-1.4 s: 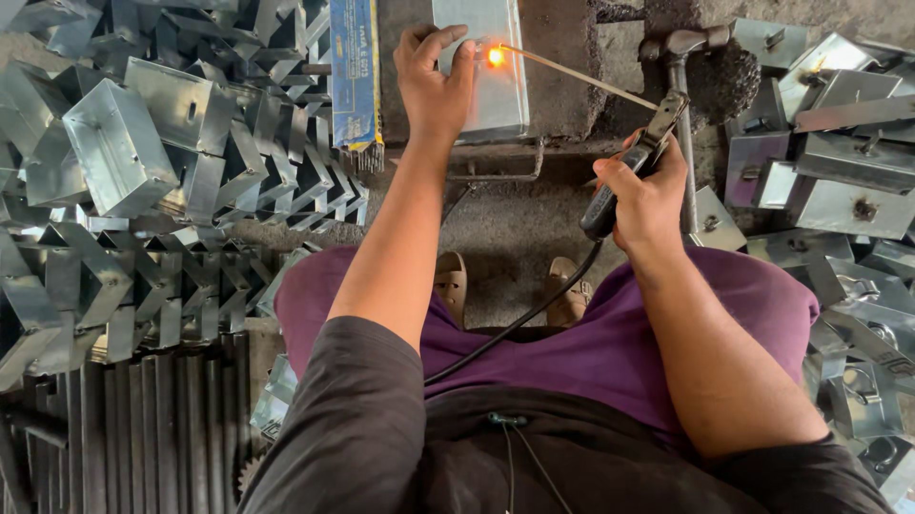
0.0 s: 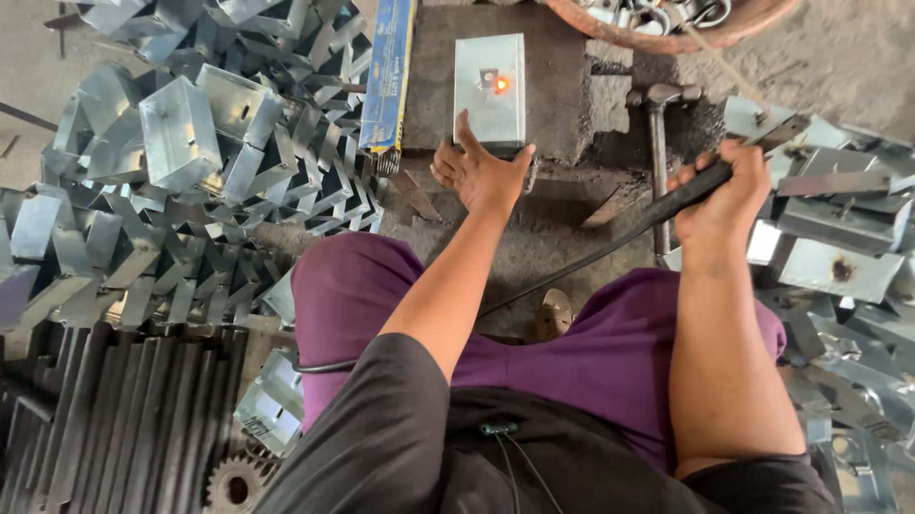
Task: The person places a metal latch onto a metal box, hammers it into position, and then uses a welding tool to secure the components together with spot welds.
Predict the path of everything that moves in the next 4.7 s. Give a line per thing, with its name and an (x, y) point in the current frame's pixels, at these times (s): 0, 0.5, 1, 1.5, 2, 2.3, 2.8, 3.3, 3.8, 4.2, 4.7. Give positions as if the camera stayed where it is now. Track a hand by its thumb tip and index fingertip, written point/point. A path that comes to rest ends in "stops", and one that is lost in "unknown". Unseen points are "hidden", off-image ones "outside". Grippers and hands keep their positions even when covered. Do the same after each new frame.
galvanized metal box with ring latch: (490, 89) (507, 94) (524, 94) (506, 117) (501, 112) stops
black welding electrode holder with rod: (715, 176) (730, 180) (697, 192) (648, 176) (633, 177) (633, 178) (632, 181) (636, 180) (635, 180) (660, 180) (526, 236)
left hand: (530, 152)/(459, 113) (452, 151)/(529, 153) (477, 141)/(468, 91) (454, 168)/(448, 83) (444, 156)/(443, 79) (448, 156)/(447, 79) (447, 153)/(445, 75) (447, 154)/(446, 78) (450, 151)/(447, 77) (488, 158)/(470, 89) (534, 281)/(534, 245)
right hand: (735, 146)/(729, 149) (746, 152)/(742, 156) (697, 157)/(727, 154) (621, 177)/(638, 159) (609, 178)/(628, 161) (610, 177)/(626, 162) (612, 176)/(626, 163) (614, 176)/(628, 163) (616, 178)/(628, 165) (659, 155)/(674, 140) (476, 247)/(500, 198)

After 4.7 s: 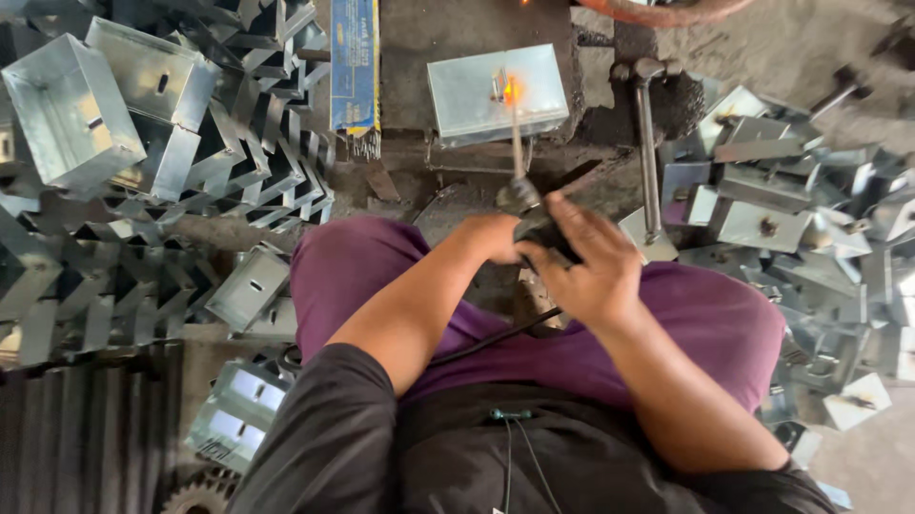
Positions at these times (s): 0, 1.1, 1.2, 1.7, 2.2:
black welding electrode holder with rod: (540, 226) (516, 199) (514, 199) stops
left hand: (529, 269)/(522, 232) (549, 268)/(548, 227) stops
right hand: (523, 242)/(560, 190) (471, 223)/(484, 176) stops

